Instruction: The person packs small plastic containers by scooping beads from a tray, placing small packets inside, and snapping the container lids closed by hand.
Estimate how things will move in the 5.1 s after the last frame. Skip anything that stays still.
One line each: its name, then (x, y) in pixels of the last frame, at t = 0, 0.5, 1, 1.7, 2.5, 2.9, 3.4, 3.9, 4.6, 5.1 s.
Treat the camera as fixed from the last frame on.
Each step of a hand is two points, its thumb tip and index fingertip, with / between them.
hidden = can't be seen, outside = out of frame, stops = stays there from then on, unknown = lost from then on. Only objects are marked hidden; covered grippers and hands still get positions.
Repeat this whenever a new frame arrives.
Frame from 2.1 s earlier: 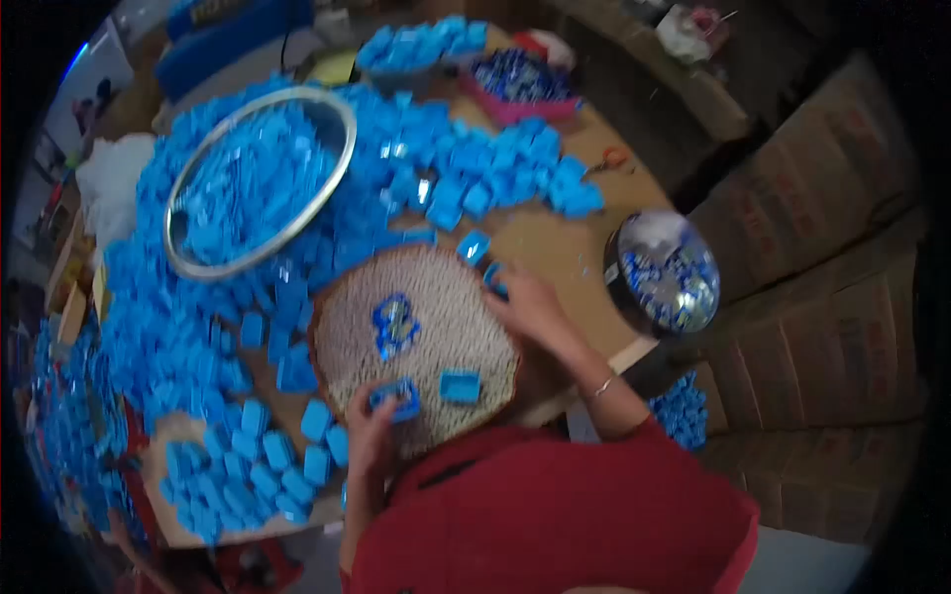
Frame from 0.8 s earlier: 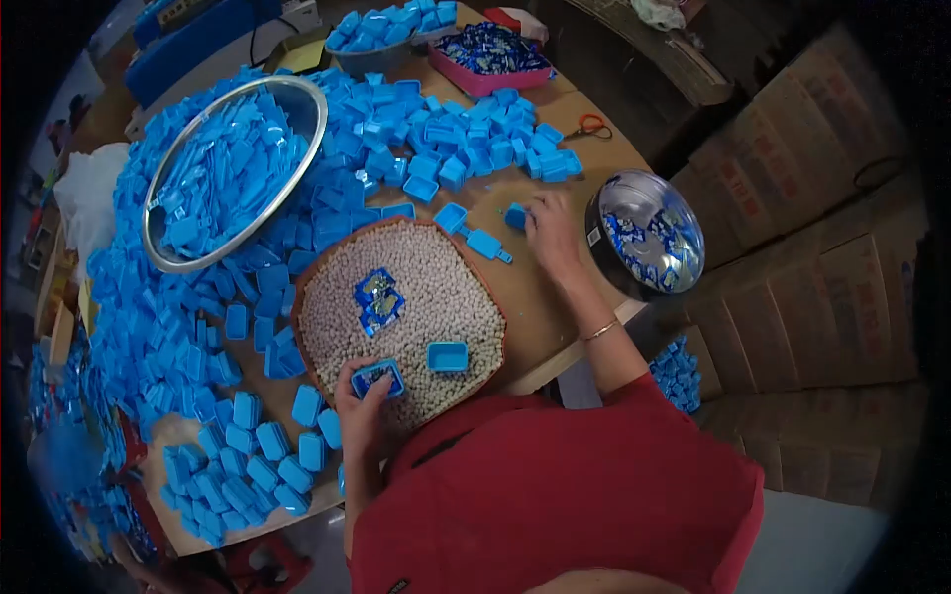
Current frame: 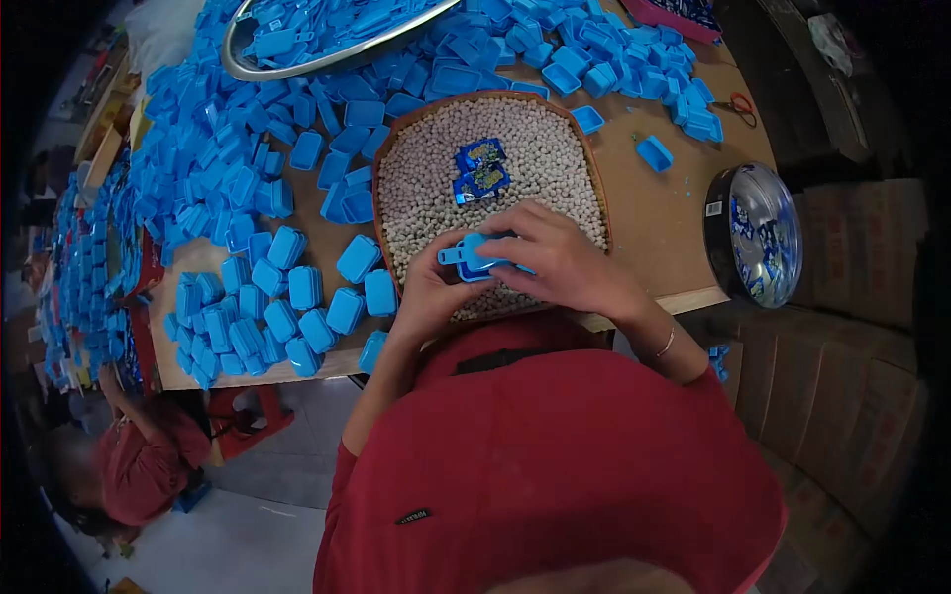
small blue plastic container: (475, 264) (473, 265) (473, 266) (482, 258) (471, 249) (472, 247) (473, 247) (468, 254) (450, 259) (459, 273)
blue plastic lid with tabs: (477, 252) (470, 257) (471, 258) (484, 250) (476, 242) (487, 242) (486, 243) (478, 249) (448, 259) (469, 272)
left hand: (491, 283)/(479, 236) (492, 282)/(480, 236) (487, 284)/(478, 236) (476, 272)/(473, 232) (450, 242)/(462, 221) (454, 260)/(451, 222) (485, 261)/(464, 226) (483, 263)/(462, 231) (462, 280)/(456, 228) (485, 271)/(465, 239)
right hand: (504, 273)/(492, 253) (498, 279)/(481, 257) (498, 280)/(483, 262) (498, 260)/(485, 230) (482, 261)/(475, 220) (486, 257)/(479, 203) (480, 270)/(478, 213) (469, 276)/(476, 227) (480, 282)/(471, 272) (493, 266)/(502, 263)

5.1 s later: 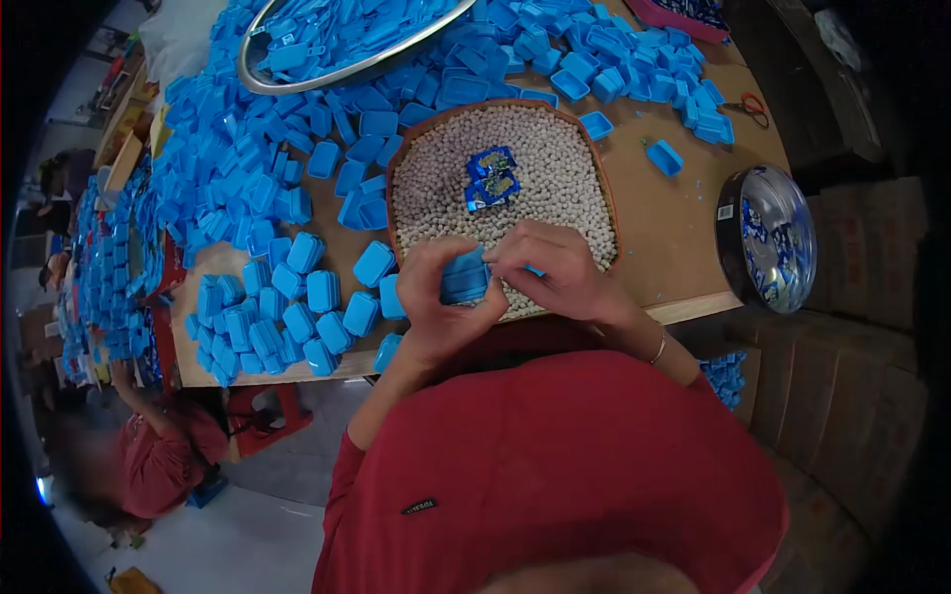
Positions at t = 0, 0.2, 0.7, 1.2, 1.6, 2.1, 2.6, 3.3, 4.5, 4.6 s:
small blue plastic container: (464, 278) (470, 286) (337, 256) stops
blue plastic container half: (664, 157) (664, 157) (664, 154) (585, 189) (502, 230) (475, 259) (462, 255) (459, 254) (467, 244) (468, 244)
left hand: (490, 276)/(469, 245) (496, 281)/(483, 252) (333, 232)/(330, 240) (441, 277)/(431, 254) (449, 256)/(433, 218) (465, 252)/(466, 219) (457, 252)/(462, 236) (457, 250)/(458, 231) (466, 240)/(464, 227) (467, 240)/(464, 226)
right hand: (497, 271)/(504, 269) (502, 277)/(508, 273) (666, 156)/(664, 148) (484, 220)/(480, 204) (508, 225)/(491, 208) (491, 255)/(462, 233) (529, 220)/(520, 213) (543, 228)/(539, 225) (681, 118)/(689, 112) (696, 117)/(706, 108)

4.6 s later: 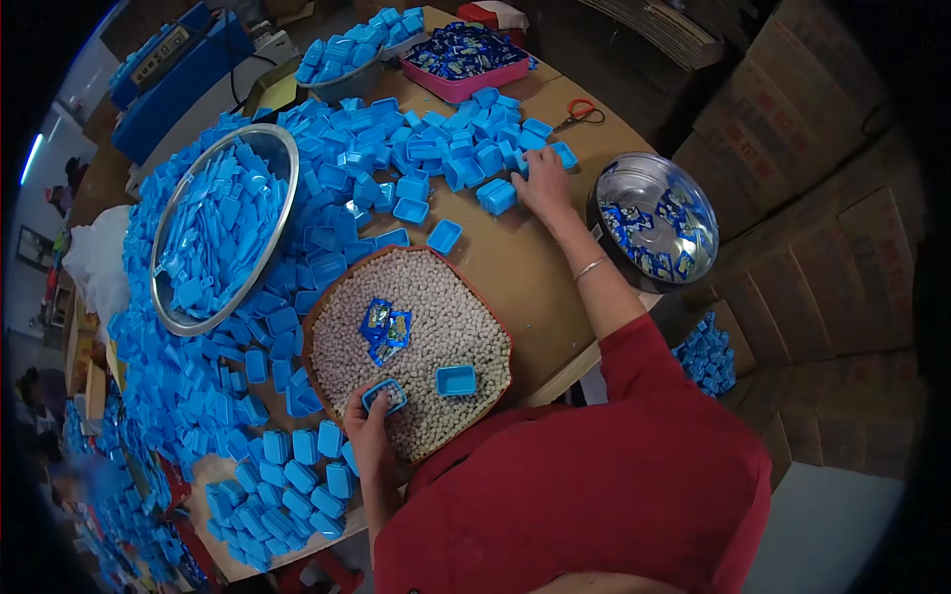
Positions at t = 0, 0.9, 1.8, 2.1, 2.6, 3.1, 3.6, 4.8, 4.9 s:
blue plastic container half: (385, 396) (391, 393) (394, 405) (400, 408) (385, 417) (386, 428) stops
blue plastic container half: (523, 163) (496, 254) (398, 399) (391, 408) (382, 412) (375, 421) stops
left hand: (382, 394)/(376, 383) (404, 409)/(386, 378) (415, 413)/(391, 386) (416, 412)/(392, 391) (405, 424)/(381, 398) (390, 433)/(364, 411) (388, 429)/(367, 413) (398, 422)/(374, 407) (396, 422)/(372, 406)
right hand: (523, 170)/(527, 155) (499, 272)/(495, 252) (420, 405)/(393, 391) (415, 414)/(386, 400) (417, 413)/(394, 411) (404, 420)/(392, 402) (399, 412)/(401, 404) (403, 417)/(370, 425) (402, 418)/(369, 426)

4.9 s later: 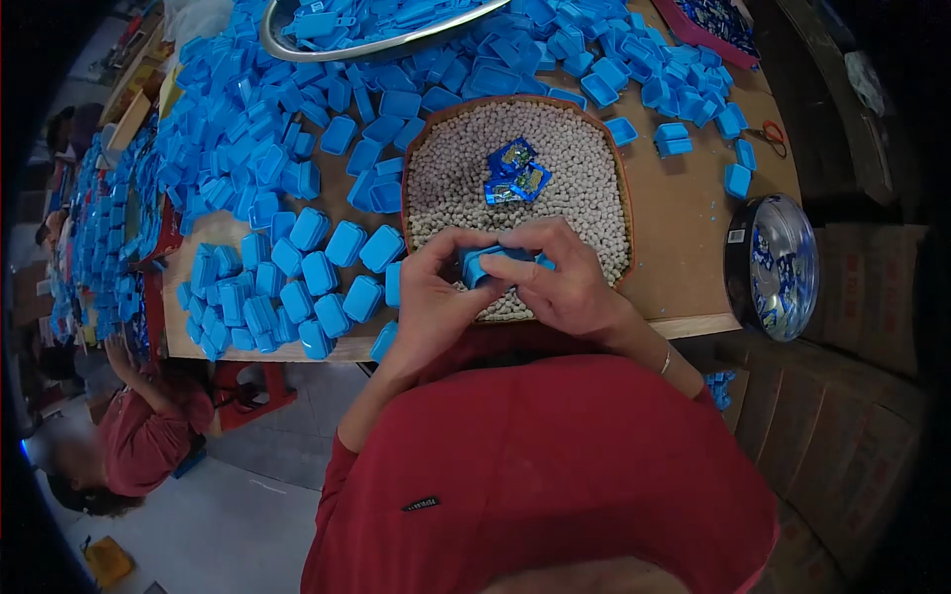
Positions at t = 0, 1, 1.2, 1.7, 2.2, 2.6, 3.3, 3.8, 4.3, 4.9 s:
blue plastic container half: (487, 270) (485, 255) (480, 251) (486, 253) (481, 245) (489, 232) (484, 235) (484, 243) (485, 251) (488, 251)
blue plastic container half: (486, 261) (484, 248) (479, 244) (485, 246) (479, 239) (486, 228) (483, 229) (486, 238) (486, 247) (489, 247)
small blue foil packet: hidden (531, 180) (531, 180) (543, 186) (543, 191) (514, 227) (507, 232) (501, 236) (492, 250) (488, 250)
left hand: (508, 274)/(492, 240) (484, 240)/(475, 227) (479, 238)/(472, 226) (485, 239)/(480, 228) (481, 228)/(476, 221) (491, 230)/(487, 223) (480, 235)/(482, 215) (462, 226)/(477, 221) (496, 253)/(486, 233) (500, 259)/(490, 237)
right hand: (518, 273)/(489, 261) (516, 227)/(508, 211) (527, 160)/(513, 145) (543, 184)/(532, 173) (578, 195)/(564, 185) (532, 224)/(528, 220) (508, 238)/(498, 226) (516, 276)/(496, 246) (680, 178)/(680, 169) outside

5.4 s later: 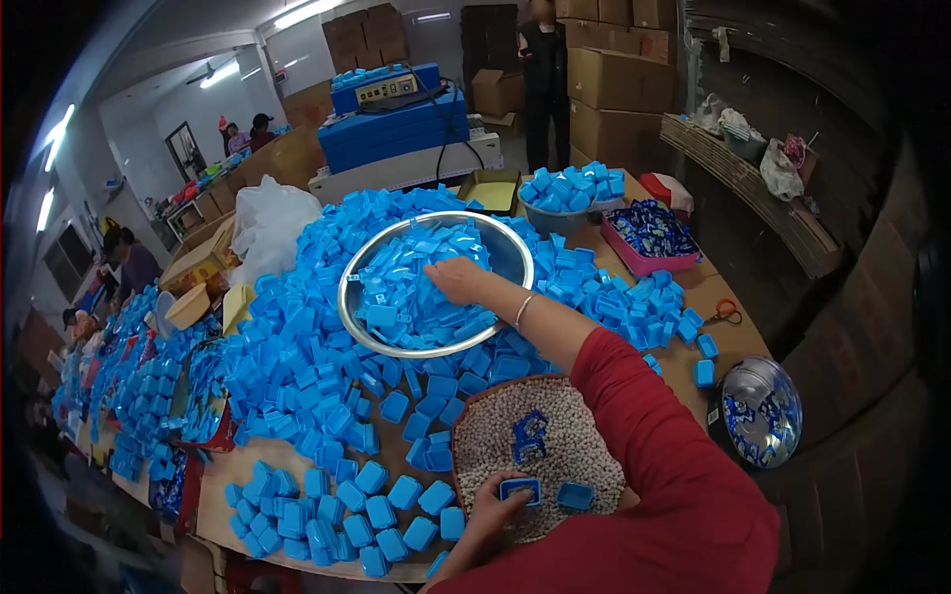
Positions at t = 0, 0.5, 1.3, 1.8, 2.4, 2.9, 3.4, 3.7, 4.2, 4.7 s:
blue plastic lid with tabs: hidden (524, 352) (559, 433) (559, 433) (559, 433) (555, 433) (558, 441) (550, 459) (553, 455) (544, 468)
left hand: (529, 492)/(524, 477) (525, 490)/(521, 474) (534, 505)/(525, 467) (527, 498)/(518, 465) (508, 483)/(512, 465) (497, 473)/(507, 462) (529, 504)/(518, 464) stops
right hand: (448, 287)/(435, 275) (538, 345)/(530, 338) (547, 480)/(537, 469) (546, 488)/(533, 472) (552, 483)/(543, 459) (568, 445)/(563, 431) (568, 456)/(565, 437) (562, 473)/(552, 454) (563, 470)/(556, 452) (560, 482)/(553, 468)

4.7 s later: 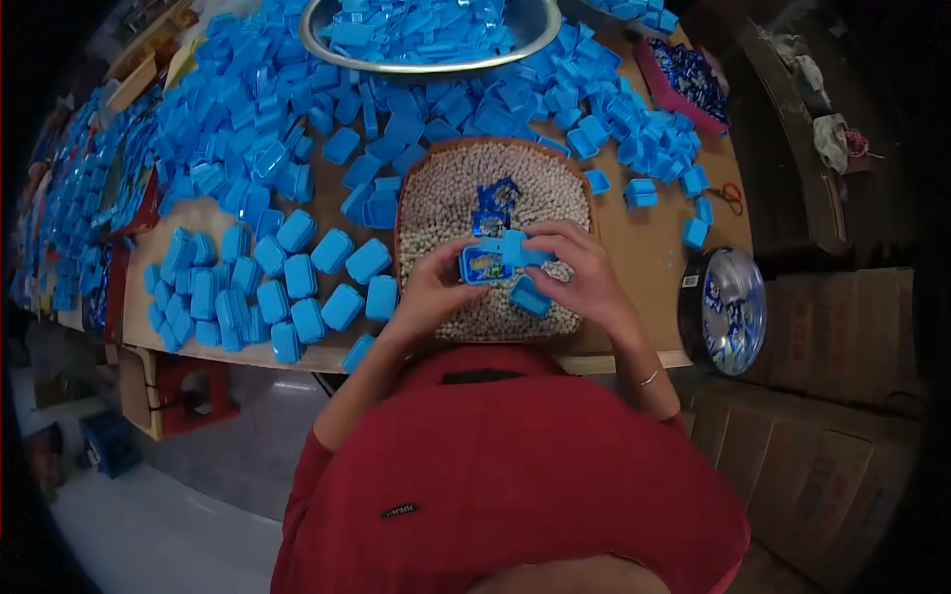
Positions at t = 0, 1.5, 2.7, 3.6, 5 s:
blue plastic lid with tabs: (519, 248) (493, 261) (486, 263) (486, 265) (499, 242)
left hand: (486, 289)/(484, 244) (477, 269)/(476, 248) (481, 271)/(477, 254) (493, 274)/(492, 254) (477, 264)/(474, 242)
right hand: (531, 275)/(529, 251) (501, 272)/(500, 242) (501, 280)/(489, 254) unknown

